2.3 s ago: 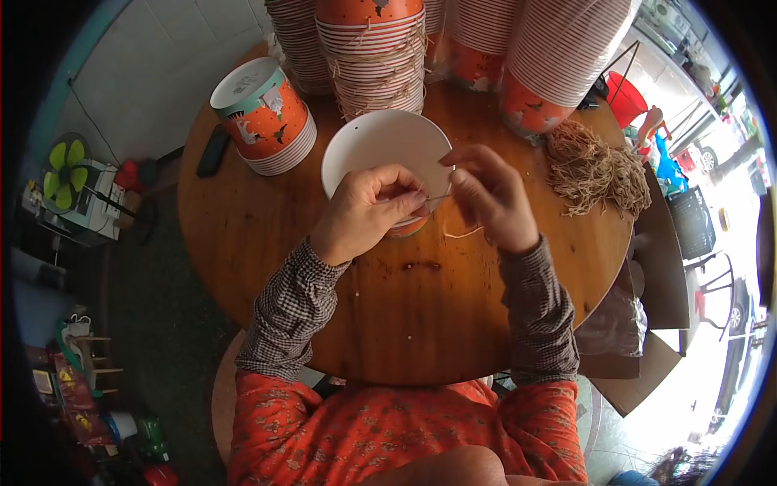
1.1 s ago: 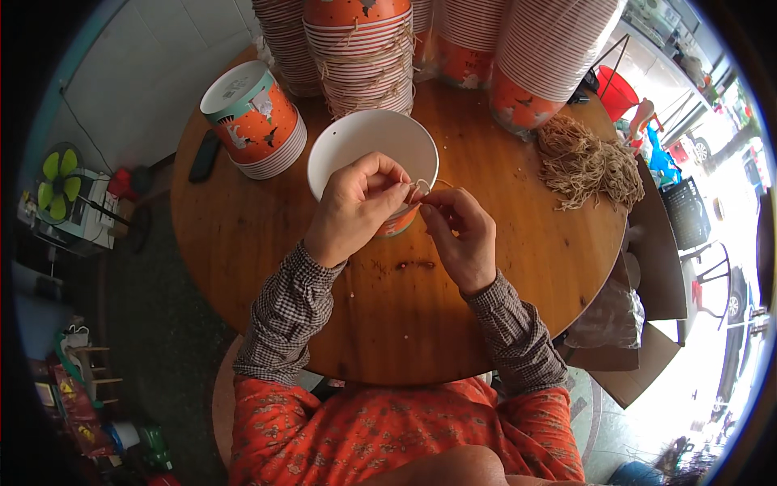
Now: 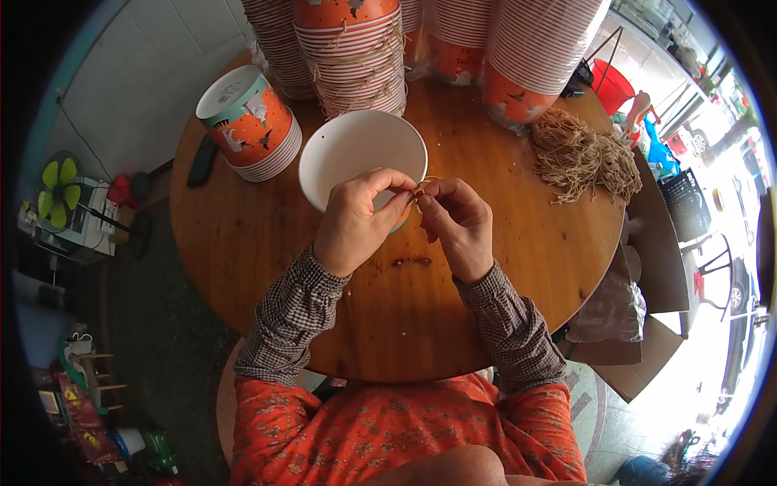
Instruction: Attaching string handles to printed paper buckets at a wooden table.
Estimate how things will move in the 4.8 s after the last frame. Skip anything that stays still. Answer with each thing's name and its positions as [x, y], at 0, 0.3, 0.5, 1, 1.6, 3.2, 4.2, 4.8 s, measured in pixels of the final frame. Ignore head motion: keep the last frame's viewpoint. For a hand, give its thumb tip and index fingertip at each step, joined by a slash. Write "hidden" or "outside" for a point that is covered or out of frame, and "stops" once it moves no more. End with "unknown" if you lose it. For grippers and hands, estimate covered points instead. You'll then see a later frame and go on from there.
left hand: [406, 196]/[409, 185] [399, 191]/[409, 181] [403, 193]/[411, 180] [408, 195]/[408, 181] [397, 182]/[407, 184] [401, 179]/[403, 177] [413, 186]/[413, 183] [405, 178]/[408, 181]
right hand: [424, 199]/[423, 196] [426, 193]/[424, 195] [430, 190]/[426, 193] [422, 207]/[411, 192] [426, 197]/[427, 187] [425, 191]/[423, 185] [425, 176]/[413, 160] [421, 195]/[430, 190]

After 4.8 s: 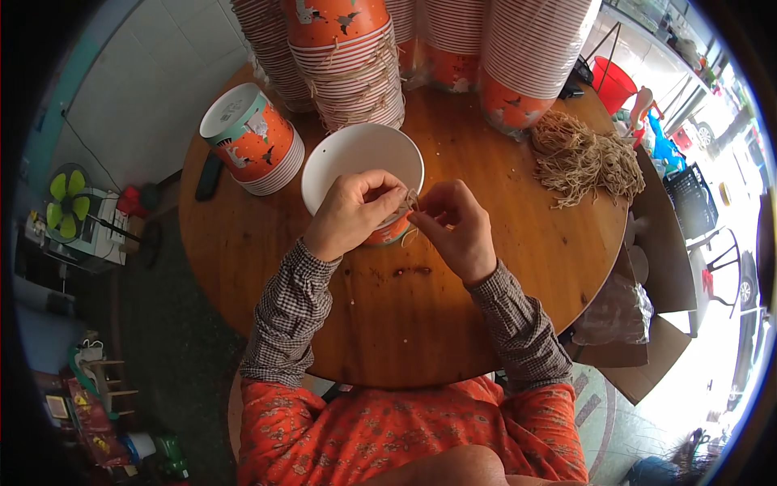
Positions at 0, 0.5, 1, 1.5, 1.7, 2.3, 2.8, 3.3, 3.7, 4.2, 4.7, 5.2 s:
piece of tan twine: [412, 209] [416, 194] [406, 206] [407, 201] [410, 200] [408, 197] [409, 193] [410, 196] [410, 203] [403, 191] [408, 201] [416, 199]
left hand: [400, 192]/[404, 195] [393, 191]/[392, 190] [397, 186]/[407, 185] [397, 183]/[402, 183] [399, 188]/[403, 187] [398, 188]/[400, 182] [401, 190]/[401, 181] [401, 195]/[401, 186] [397, 194]/[405, 193] [385, 177]/[395, 182] [395, 187]/[403, 191] [400, 189]/[401, 190]
right hand: [417, 208]/[426, 203] [441, 188]/[439, 178] [415, 187]/[410, 174] [406, 193]/[408, 183] [409, 195]/[410, 188] [413, 197]/[418, 191] [415, 203]/[420, 191] [417, 198]/[421, 188] [413, 196]/[415, 190] [407, 201]/[417, 181] [413, 198]/[419, 193] [421, 192]/[424, 189]

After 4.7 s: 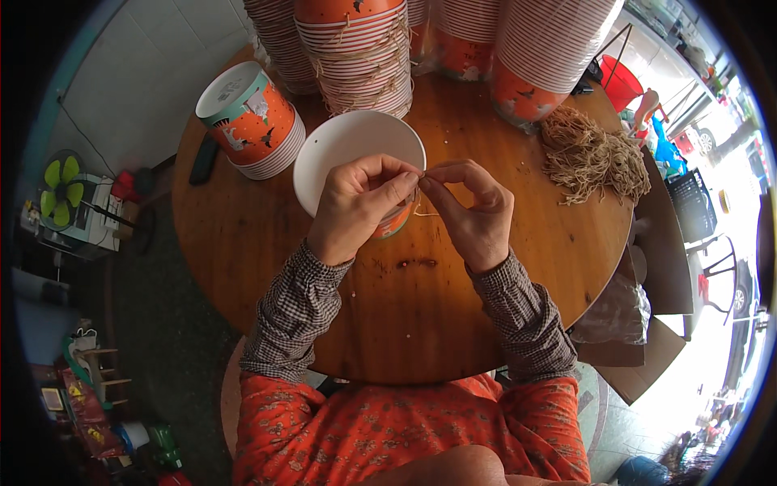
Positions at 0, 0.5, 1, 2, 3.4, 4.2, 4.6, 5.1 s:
orange printed paper bucket with white inside: [361, 168] [361, 168] [361, 168] [361, 168] [432, 172] [431, 176] [427, 171] [438, 190]
piece of tan twine: [420, 190] [428, 187] [436, 183] [421, 182] [461, 175] [443, 183] [474, 135] [499, 137]
left hand: [406, 174]/[414, 179] [411, 176]/[412, 177] [413, 175]/[415, 172] [409, 177]/[406, 175] [439, 204]/[442, 187] [425, 203]/[428, 195] [427, 209]/[427, 208] [437, 245]/[431, 238]
right hand: [424, 186]/[432, 181] [433, 180]/[437, 177] [444, 171]/[447, 170] [431, 185]/[428, 192] [477, 174]/[473, 172] [463, 186]/[466, 186] [502, 115]/[512, 119] [541, 115]/[539, 108]

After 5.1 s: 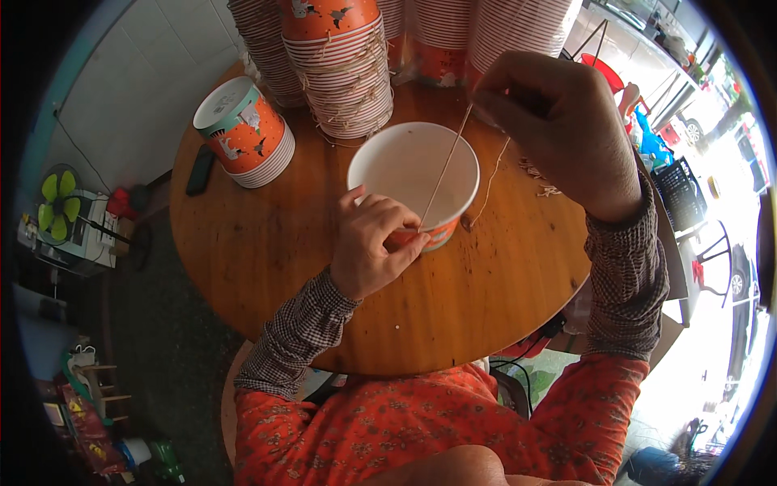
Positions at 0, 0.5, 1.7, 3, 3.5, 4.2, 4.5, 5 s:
orange printed paper bucket with white inside: [414, 182] [393, 220] [381, 218] [390, 228] [399, 226] [395, 227] [397, 226] [386, 220]
piece of tan twine: [461, 129] [440, 167] [414, 205] [453, 223] [436, 169] [415, 163] [418, 163] [410, 213]
left hand: [417, 235]/[411, 228] [322, 195]/[339, 185] [449, 241]/[443, 248] [425, 286]/[419, 261] [400, 267]/[391, 260] [407, 273]/[400, 268] [417, 266]/[416, 251] [419, 250]/[422, 247]
right hand: [489, 102]/[487, 96] [542, 143]/[541, 139] [467, 225]/[450, 229] [544, 219]/[544, 217] [437, 270]/[441, 265] [431, 267]/[436, 264] [433, 261]/[438, 260] [440, 255]/[444, 248]

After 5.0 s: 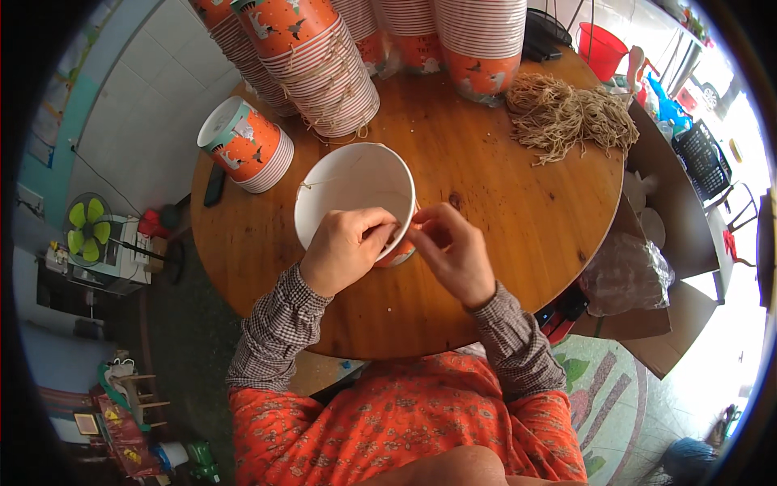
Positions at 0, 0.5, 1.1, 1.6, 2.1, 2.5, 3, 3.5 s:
orange printed paper bucket with white inside: [357, 203] [377, 204] stops
piece of tan twine: [379, 193] [369, 200] [406, 197] [388, 191] [420, 196] [429, 203] [444, 216] [440, 222]
left hand: [391, 228]/[395, 225] [388, 208]/[391, 199] [419, 217]/[420, 211] [431, 219]/[435, 221] [428, 209]/[434, 213] [432, 211]/[440, 213] [440, 220]/[444, 213] [443, 215]/[447, 206]
right hand: [414, 231]/[419, 225] [403, 213]/[408, 198] [422, 204]/[422, 198] [423, 190]/[408, 182] [465, 207]/[468, 199] [464, 221]/[466, 209] [483, 210]/[482, 202] [466, 236]/[454, 221]

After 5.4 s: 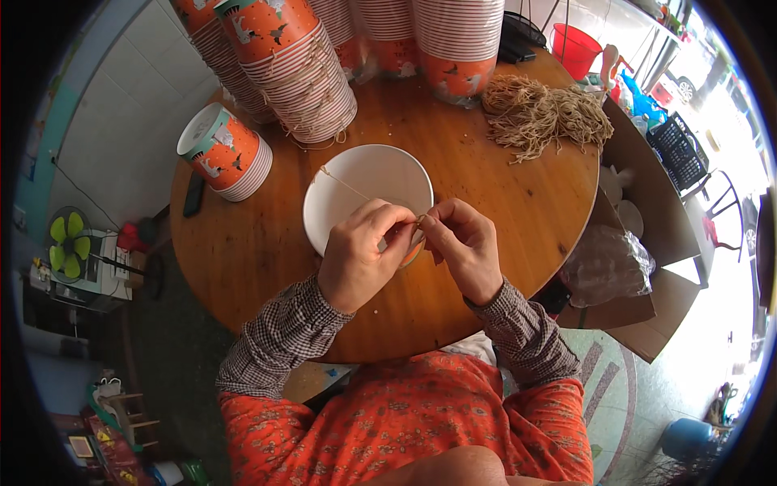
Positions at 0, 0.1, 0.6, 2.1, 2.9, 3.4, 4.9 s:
piece of tan twine: [381, 204] [379, 204] [368, 202] [373, 202] [373, 212] [356, 215] [368, 189]
left hand: [407, 226]/[408, 218] [405, 227]/[406, 219] [402, 221]/[412, 227] [404, 228]/[404, 225] [388, 232]/[388, 223] [370, 246]/[372, 239] [381, 236]/[384, 233]
right hand: [428, 218]/[426, 226] [424, 222]/[423, 226] [418, 223]/[417, 226] [433, 208]/[435, 206] [422, 215]/[418, 214] [384, 213]/[382, 209] [397, 201]/[398, 192]

